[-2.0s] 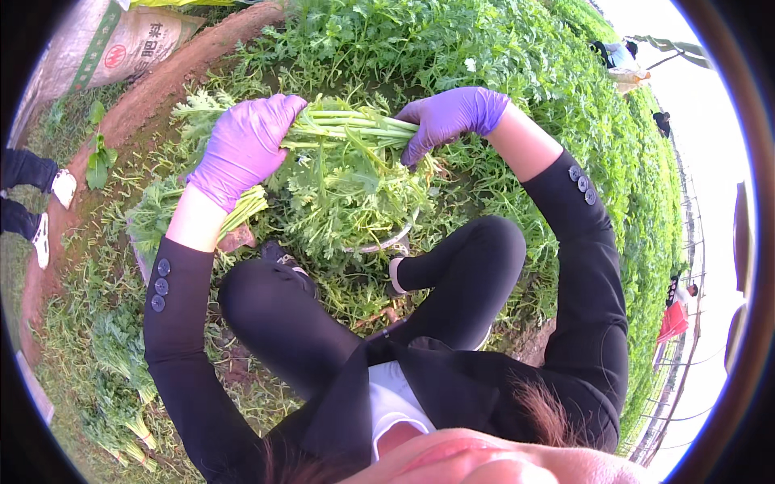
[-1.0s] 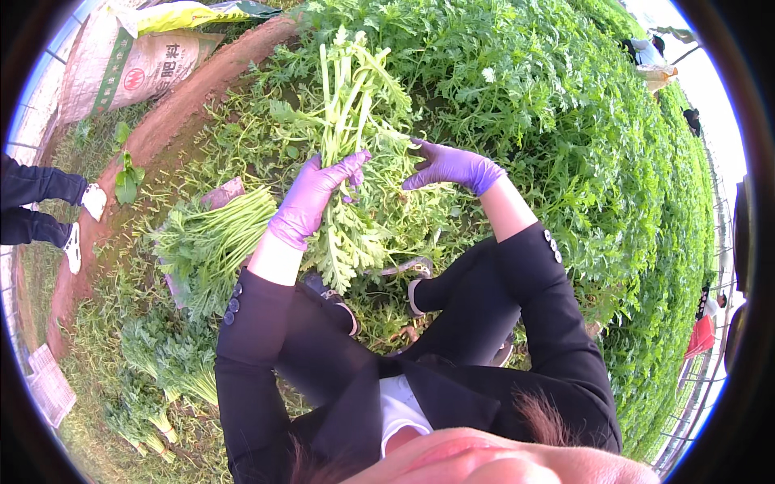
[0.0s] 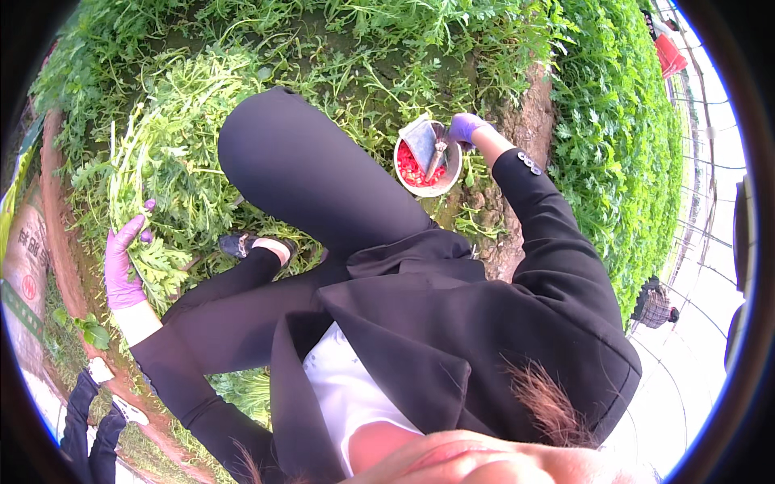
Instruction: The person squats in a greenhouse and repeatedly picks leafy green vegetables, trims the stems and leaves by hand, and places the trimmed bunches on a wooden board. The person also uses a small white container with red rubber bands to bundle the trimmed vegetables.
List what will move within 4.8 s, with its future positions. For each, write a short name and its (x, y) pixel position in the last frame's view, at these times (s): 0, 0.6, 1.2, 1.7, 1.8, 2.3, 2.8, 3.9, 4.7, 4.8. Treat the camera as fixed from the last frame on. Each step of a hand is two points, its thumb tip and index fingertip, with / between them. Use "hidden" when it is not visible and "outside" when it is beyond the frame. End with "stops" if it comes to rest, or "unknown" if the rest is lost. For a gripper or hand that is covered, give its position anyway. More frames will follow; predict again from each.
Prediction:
bunch of leafy greens: (136, 200) (136, 185) (112, 218) (92, 218) (76, 233) (66, 224) (70, 191) (94, 203) (105, 174) (87, 189)
small metal hand rake: (436, 157) (365, 75) (148, 166) (157, 133) (179, 98) (217, 92) (419, 122) hidden hidden hidden
left hand: (139, 216)/(138, 195) (140, 213)/(147, 182) (114, 240)/(115, 209) (85, 230)/(83, 201) (78, 238)/(74, 201) (44, 245)/(45, 198) (71, 220)/(63, 183) (111, 220)/(109, 185) (104, 201)/(97, 169) (101, 198)/(94, 166)
right hand: (445, 133)/(450, 132) (372, 91)/(371, 79) (171, 137)/(175, 129) (164, 123)/(178, 110) (179, 102)/(199, 91) (223, 79)/(237, 84) (418, 130)/(424, 120) (193, 81)/(157, 60) outside (183, 63)/(180, 29)

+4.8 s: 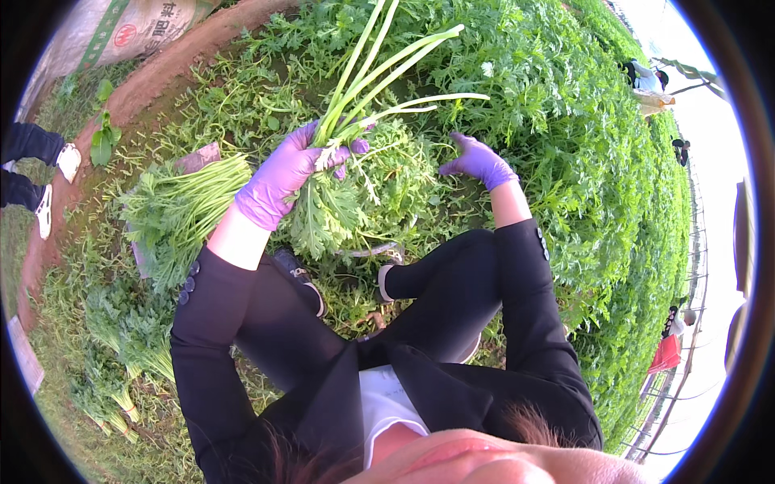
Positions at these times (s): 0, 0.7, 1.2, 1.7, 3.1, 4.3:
bunch of leafy greens: (341, 127) (380, 153) (409, 114) (285, 91) (170, 194) (177, 206)
left hand: (350, 154)/(360, 126) (396, 139)/(393, 127) (382, 188)/(372, 177) (362, 59)/(368, 42) (211, 205)/(207, 201) (201, 182)/(207, 162)
right hand: (439, 152)/(450, 123) (427, 82)/(394, 70) (461, 72)/(450, 54) (460, 88)/(433, 79) (228, 167)/(223, 164) (184, 196)/(181, 188)

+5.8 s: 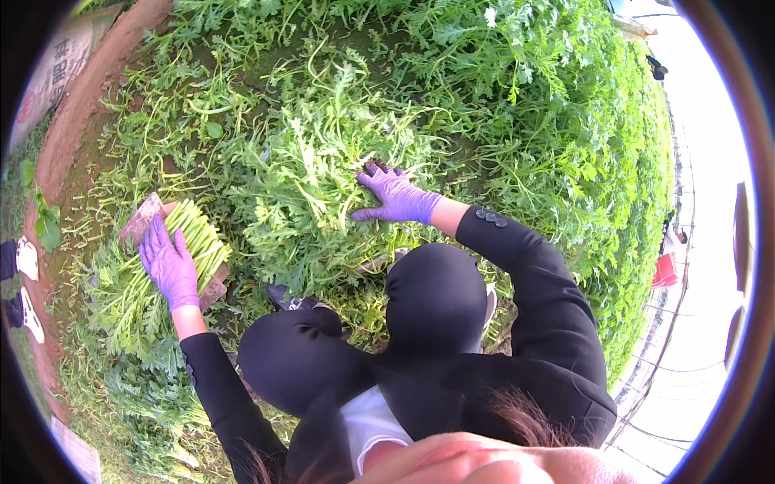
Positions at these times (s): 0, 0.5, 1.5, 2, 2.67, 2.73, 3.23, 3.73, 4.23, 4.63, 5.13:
bunch of leafy greens: hidden (482, 57) (460, 36) (441, 9) (428, 12) (430, 11) (388, 82) (342, 192) (319, 221) (409, 220) (299, 212)
left hand: (176, 231)/(156, 214) (222, 232)/(207, 179) (241, 179)/(235, 155) (240, 165)/(232, 146) (235, 180)/(227, 156) (239, 184)/(232, 158) (326, 178)/(347, 69) (292, 210)/(295, 172) (349, 245)/(364, 224) (415, 274)/(400, 223) (293, 239)/(288, 210)
right hand: (356, 218)/(358, 168) (465, 72)/(474, 77) (438, 50)/(438, 57) (421, 28)/(432, 27) (396, 27)/(408, 29) (399, 36)/(407, 37) (446, 175)/(437, 179) (483, 205)/(480, 174) (411, 196)/(369, 128) (467, 105)/(416, 75) (476, 314)/(478, 309)

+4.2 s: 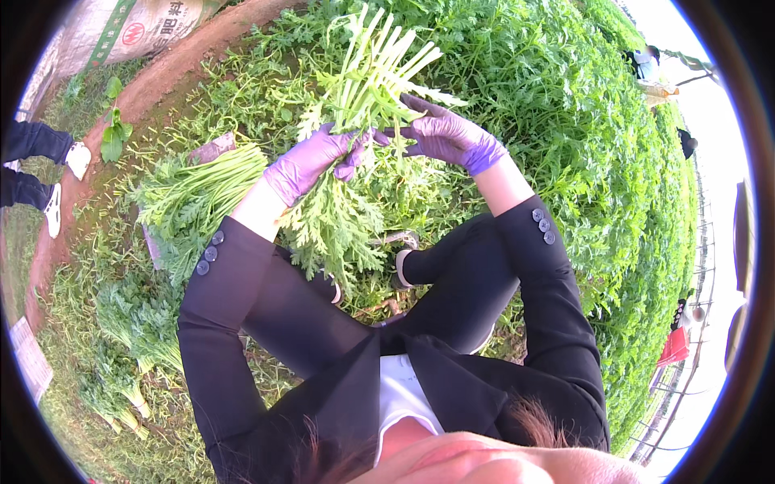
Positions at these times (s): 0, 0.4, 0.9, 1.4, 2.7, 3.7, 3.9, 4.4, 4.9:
bunch of leafy greens: (354, 133) (407, 142) (340, 150) (363, 163) (283, 82) (373, 119) (350, 111) (329, 108) (329, 108)
small metal hand rake: hidden hidden (454, 330) (472, 325) (409, 127) hidden hidden hidden hidden
left hand: (367, 133)/(380, 142) (406, 177)/(404, 160) (331, 160)/(332, 150) (362, 173)/(357, 162) (280, 72)/(320, 61) (385, 128)/(380, 108) (364, 137)/(362, 105) (326, 140)/(328, 115) (323, 143)/(327, 114)
right hand: (409, 125)/(394, 100) (440, 75)/(418, 64) (473, 336)/(476, 332) (473, 333)/(477, 325) (411, 127)/(413, 139) (501, 200)/(508, 171) (376, 136)/(368, 133) (419, 88)/(403, 83) (465, 88)/(440, 70)

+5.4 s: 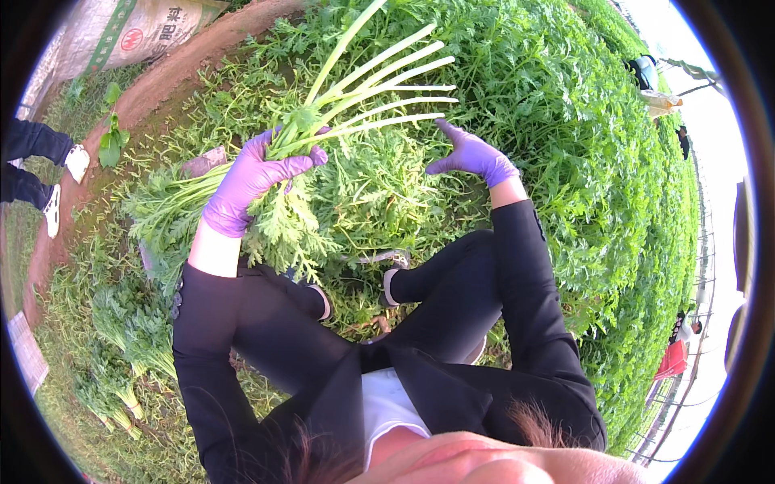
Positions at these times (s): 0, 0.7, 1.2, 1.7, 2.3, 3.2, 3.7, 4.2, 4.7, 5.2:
bunch of leafy greens: (309, 133) (444, 89) (371, 137) (275, 76) (214, 138) (191, 203) hidden hidden hidden hidden
bunch of leafy greens: hidden hidden hidden hidden hidden hidden hidden hidden (522, 227) (540, 251)
left hand: (313, 163)/(316, 130) (334, 133)/(321, 98) (305, 87)/(373, 98) (360, 100)/(372, 76) (201, 138)/(212, 117) (221, 181)/(215, 166) (215, 186)/(214, 171) (207, 166)/(207, 152) (337, 150)/(346, 132) (324, 155)/(329, 146)
right hand: (427, 157)/(421, 111) outside (334, 138)/(301, 131) (405, 110)/(380, 110) (312, 168)/(303, 147) (234, 164)/(248, 153) (229, 183)/(230, 172) (470, 250)/(468, 246) (500, 219)/(499, 224) (512, 245)/(512, 256)

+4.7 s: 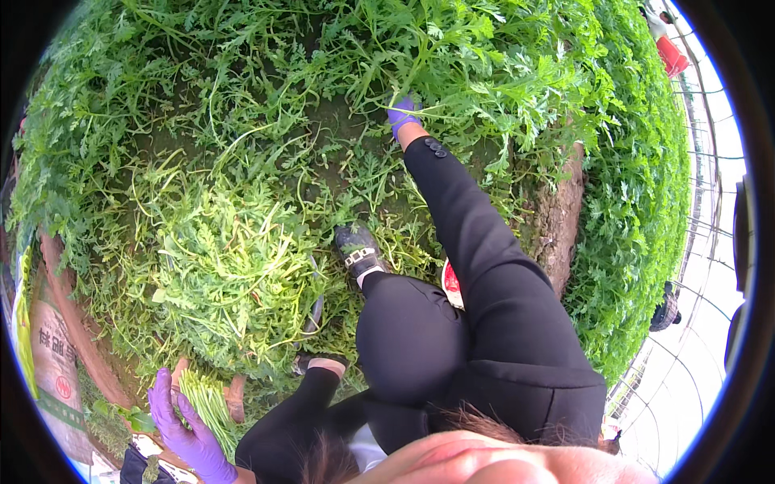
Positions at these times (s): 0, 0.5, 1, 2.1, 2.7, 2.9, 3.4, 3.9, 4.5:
bunch of leafy greens: (418, 75) (465, 90) (481, 75) (474, 43) (461, 48) (442, 43) (154, 422) (193, 445) (178, 426)
left hand: (180, 400)/(161, 376) (183, 378)/(174, 358) (185, 380)/(179, 361) (185, 380)/(180, 361) (185, 379)/(180, 360) (188, 378)/(182, 358) (202, 375)/(140, 459) (192, 427)/(173, 451) (189, 412)/(157, 425)
right hand: (386, 94)/(392, 96) (426, 118)/(439, 124) (431, 103)/(443, 110) (453, 76)/(468, 77) (394, 70)/(400, 54) (393, 64)/(391, 68) (267, 440)/(286, 425) (299, 461)/(266, 437) (122, 430)/(111, 392)

